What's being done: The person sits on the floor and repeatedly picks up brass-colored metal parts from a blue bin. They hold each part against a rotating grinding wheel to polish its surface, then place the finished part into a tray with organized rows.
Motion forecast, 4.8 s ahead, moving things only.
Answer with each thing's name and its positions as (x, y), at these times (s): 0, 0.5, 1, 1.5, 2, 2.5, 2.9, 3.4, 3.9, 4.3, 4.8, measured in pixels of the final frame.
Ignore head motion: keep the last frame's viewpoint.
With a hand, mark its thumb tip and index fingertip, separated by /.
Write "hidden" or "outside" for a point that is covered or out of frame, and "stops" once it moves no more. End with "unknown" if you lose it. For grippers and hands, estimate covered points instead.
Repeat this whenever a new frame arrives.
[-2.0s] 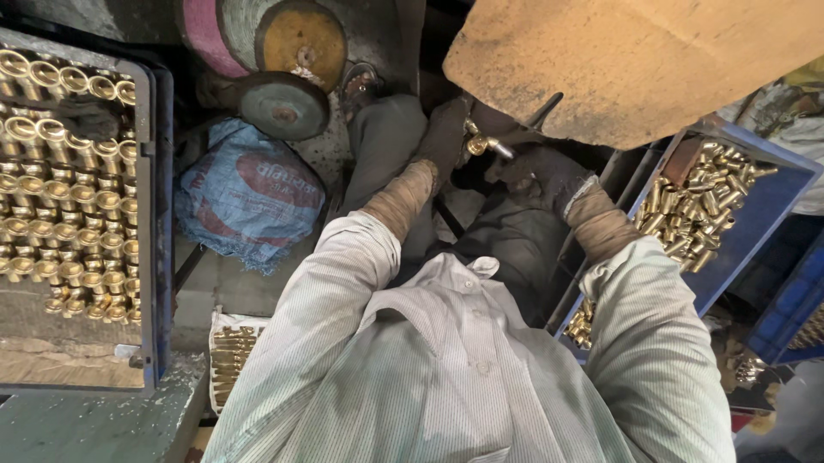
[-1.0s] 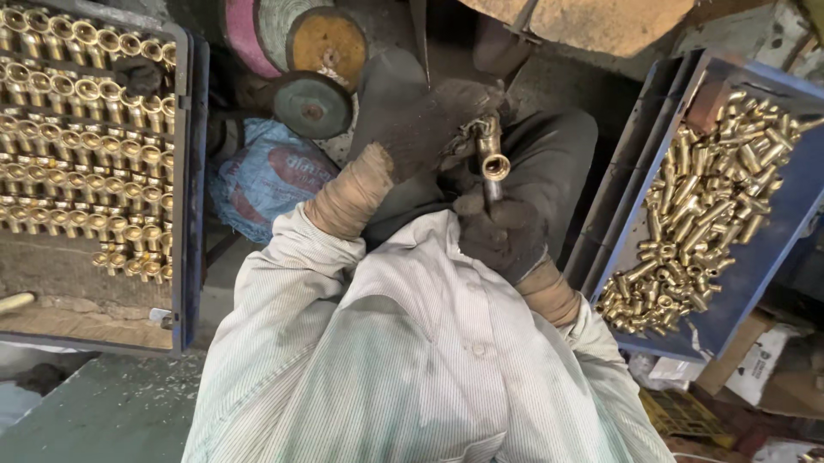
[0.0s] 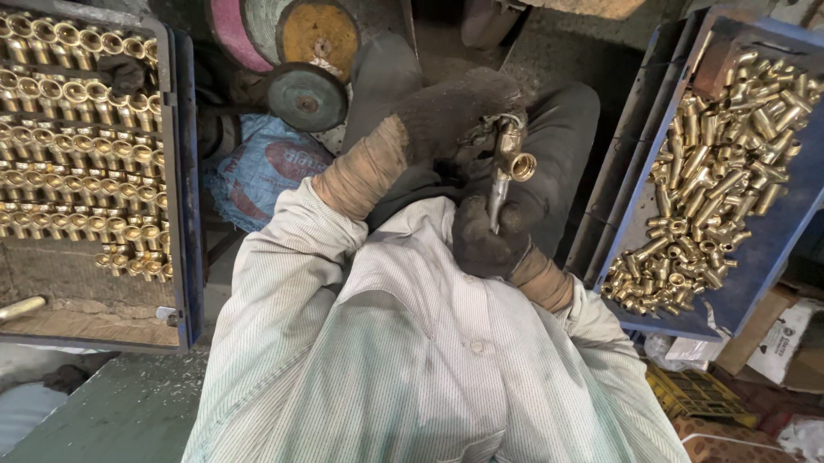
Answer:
brass tee fitting: (512, 154) (513, 156) (510, 149) (497, 149) (467, 124) (466, 72) (463, 73) (463, 78) (462, 59) (485, 126) (496, 134)
steel holding rod: (497, 202) (490, 197) (495, 191) (486, 190) (495, 166) (483, 82) (490, 89) (484, 83) (481, 66) (466, 184) (472, 191)
dirty dark rag: (482, 135) (494, 138) (490, 132) (488, 126) (475, 89) (451, 79) hidden hidden hidden (516, 77) (531, 90)
left hand: (485, 129)/(519, 96) (523, 127)/(544, 118) (497, 109)/(528, 96) (493, 117)/(521, 97) (462, 78)/(482, 72) (445, 39)/(455, 63) (445, 28)/(455, 61) (447, 35)/(465, 52) (444, 22)/(460, 35) (496, 62)/(498, 80) (526, 82)/(533, 78)
right hand: (487, 236)/(456, 228) (489, 235)/(457, 238) (484, 228)/(443, 221) (464, 208)/(443, 201) (480, 181)/(485, 156) (487, 98)/(500, 66) (493, 104)/(509, 97) (486, 96)/(489, 97) (489, 82)/(481, 85) (441, 216)/(453, 193) (443, 225)/(456, 199)

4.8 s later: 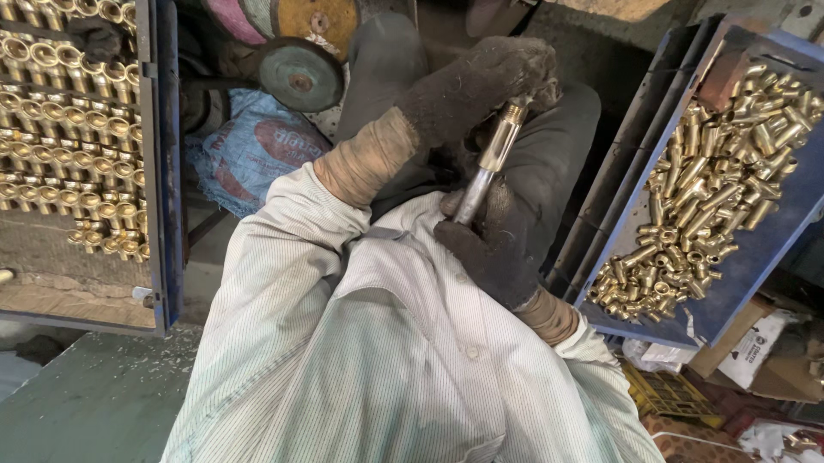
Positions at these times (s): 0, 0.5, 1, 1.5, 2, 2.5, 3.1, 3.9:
brass tee fitting: (502, 138) (506, 140) (507, 145) (501, 136) (467, 60) (465, 70) (474, 72) (486, 68)
steel holding rod: (474, 195) (475, 196) (476, 197) (484, 188) (501, 80) (489, 80) (494, 77) (520, 77)
dirty dark rag: (541, 93) (549, 93) (552, 101) hidden hidden hidden hidden (461, 49)
left hand: (537, 85)/(544, 81) (538, 96)/(551, 89) (536, 100)/(554, 92) (528, 86)/(536, 81) (452, 44)/(454, 23) (450, 29)/(457, 52) (458, 45)/(459, 34) (465, 32)/(464, 42)
right hand: (441, 229)/(457, 203) (443, 232)/(461, 183) (445, 232)/(464, 175) (464, 214)/(470, 178) (490, 84)/(503, 74) (500, 92)/(499, 84) (513, 80)/(510, 90) (537, 79)/(531, 71)

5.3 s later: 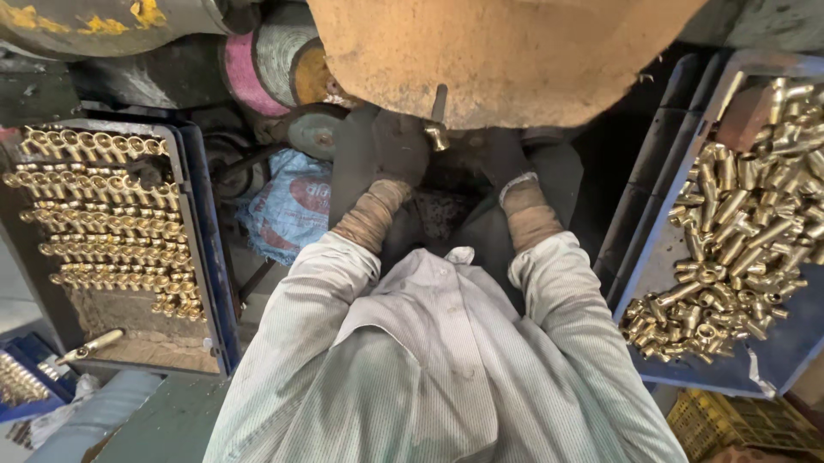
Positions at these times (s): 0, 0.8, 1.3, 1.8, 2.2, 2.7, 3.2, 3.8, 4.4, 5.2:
brass tee fitting: (438, 135) (445, 134) (441, 138) (446, 148) (455, 155) (467, 134) (475, 141) (475, 148) (455, 262) (497, 264)
steel holding rod: hidden (476, 121) (477, 128) (480, 137) (482, 179) (484, 154) (491, 147) (514, 155) (456, 317) (486, 320)
dirty dark rag: hidden (414, 115) (424, 118) (432, 120) (439, 122) hidden hidden hidden (477, 191) (511, 220)
left hand: (418, 114)/(419, 117) (415, 109)/(417, 99) (420, 126)/(417, 118) (419, 132)/(419, 124) (436, 100)/(450, 127) (462, 113)/(458, 95) (459, 113)/(464, 111) (454, 102)/(461, 104) (466, 175)/(488, 166) (518, 211)/(543, 208)
right hand: (465, 145)/(473, 134) (492, 113)/(496, 108) (468, 155)/(468, 139) (478, 154)/(489, 132) (480, 194)/(495, 182) (477, 166)/(478, 150) (520, 163)/(517, 152) (517, 173)/(501, 149) (437, 333)/(454, 289) (459, 341)/(473, 316)

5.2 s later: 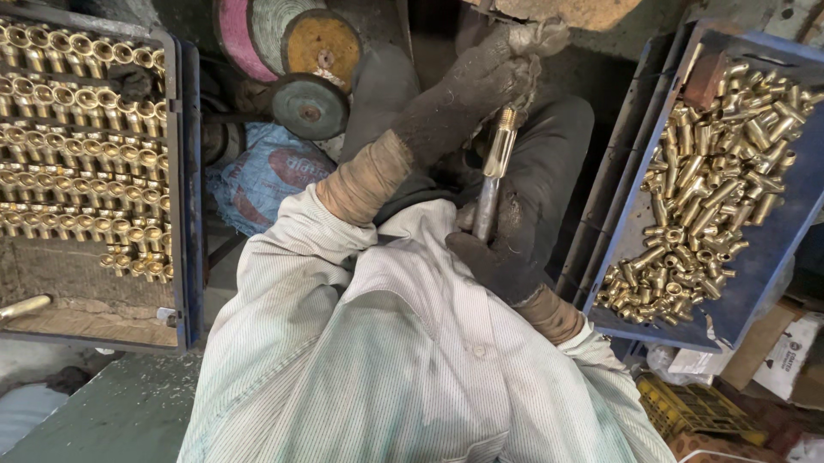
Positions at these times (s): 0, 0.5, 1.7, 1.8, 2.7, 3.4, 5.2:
brass tee fitting: (501, 144) (469, 105) (446, 96) (449, 100) (448, 88) (475, 144) hidden
steel holding rod: (485, 208) (504, 142) (471, 85) (475, 89) (490, 80) (458, 204) (323, 180)
dirty dark rag: (521, 85) (446, 96) hidden hidden hidden (492, 96) hidden
left hand: (530, 71)/(554, 68) (452, 68)/(459, 71) (432, 78)/(429, 69) (429, 81)/(430, 75) (428, 60)/(429, 57) (474, 109)/(491, 87) (46, 255)/(38, 261)
right hand: (454, 237)/(473, 203) (495, 150)/(509, 125) (487, 75)/(473, 81) (489, 76)/(474, 82) (499, 87)/(493, 73) (422, 230)/(464, 181) (336, 175)/(330, 181)

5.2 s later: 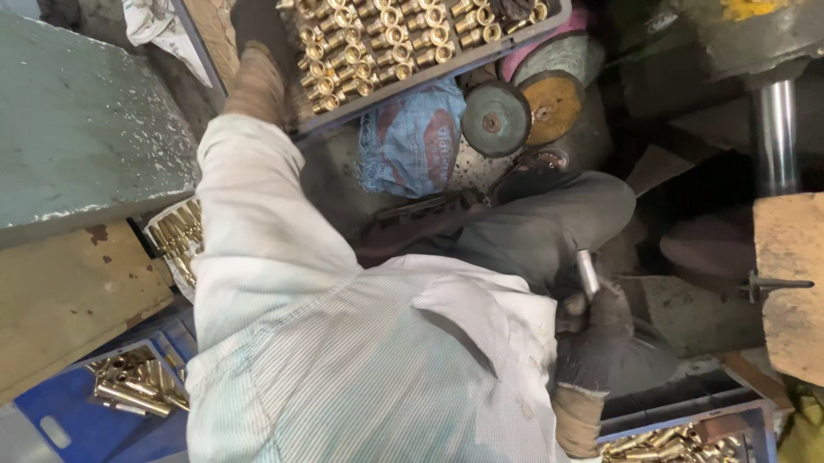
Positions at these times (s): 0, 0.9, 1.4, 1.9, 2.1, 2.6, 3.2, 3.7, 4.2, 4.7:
steel holding rod: (588, 274) (563, 268) (626, 330) (665, 427) outside outside (685, 393) (653, 374) (647, 358) (662, 346)
brass tee fitting: hidden hidden hidden hidden hidden hidden (692, 375) (665, 358) (656, 345) (665, 308)
reddish-brown polishing compound bar: (721, 427) (721, 427) (721, 427) (721, 427) (721, 427) (721, 427) (721, 427) (721, 427) (721, 427) (709, 396)
dirty dark rag: hidden hidden hidden (606, 189) (649, 214) (677, 243) (681, 357) (688, 342) (655, 331) (663, 292)
left hand: (289, 8)/(277, 3) outside/(259, 2) (380, 23)/(379, 31) (617, 201)/(618, 190) (657, 230)/(655, 215) (681, 260)/(680, 246) (704, 367)/(705, 357) (670, 351)/(698, 345) (673, 332)/(677, 326) (681, 288)/(677, 288)
right hand: (610, 290)/(589, 278) (579, 288)/(564, 276) (593, 302)/(591, 284) (641, 396)/(647, 396) (665, 461)/outside (675, 454)/(681, 460) (660, 386)/(697, 386) (633, 372)/(657, 360) (663, 359)/(707, 370) (797, 421)/(817, 435)

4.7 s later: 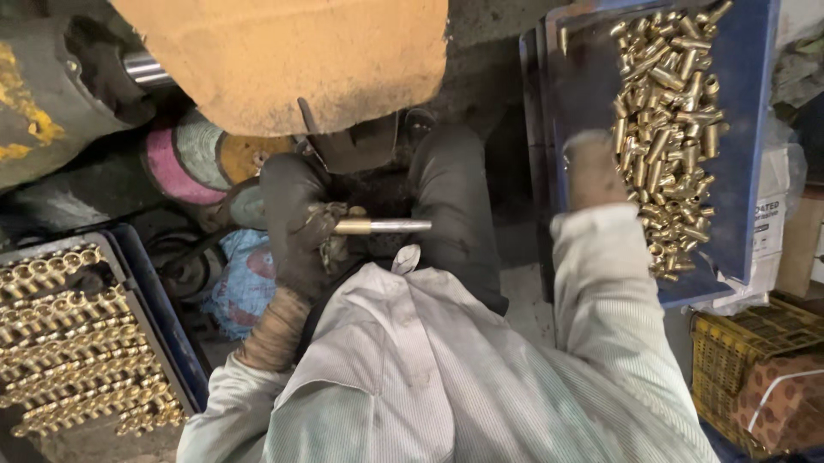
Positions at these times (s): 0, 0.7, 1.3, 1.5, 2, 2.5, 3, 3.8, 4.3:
steel holding rod: (400, 226) (402, 139) (422, 131) (417, 131) (403, 154) (386, 183) (402, 157) hidden hidden
brass tee fitting: (353, 226) (370, 146) (374, 143) (369, 145) (355, 146) (340, 193) (363, 168) (361, 164) (369, 159)
reddish-brown polishing compound bar: (533, 107) (437, 166) (382, 176) (389, 174) (407, 157) (487, 115) (581, 64) stops
dirty dark rag: (331, 231) (344, 166) hidden hidden hidden (316, 208) (332, 170) hidden hidden
left hand: (328, 216)/(332, 215) (344, 136)/(348, 149) (348, 134)/(360, 134) (344, 135)/(356, 132) (319, 136)/(335, 136) (303, 185)/(320, 183) (338, 171)/(343, 167) (329, 147)/(331, 136) (341, 148)/(348, 143)
right hand: (543, 64)/(569, 38) (436, 175)/(426, 154) (381, 164)/(372, 173) (391, 157)/(375, 160) (417, 153)/(405, 132) (583, 49)/(637, 22) (417, 150)/(410, 147) (407, 176)/(405, 167) (414, 179)/(409, 153)

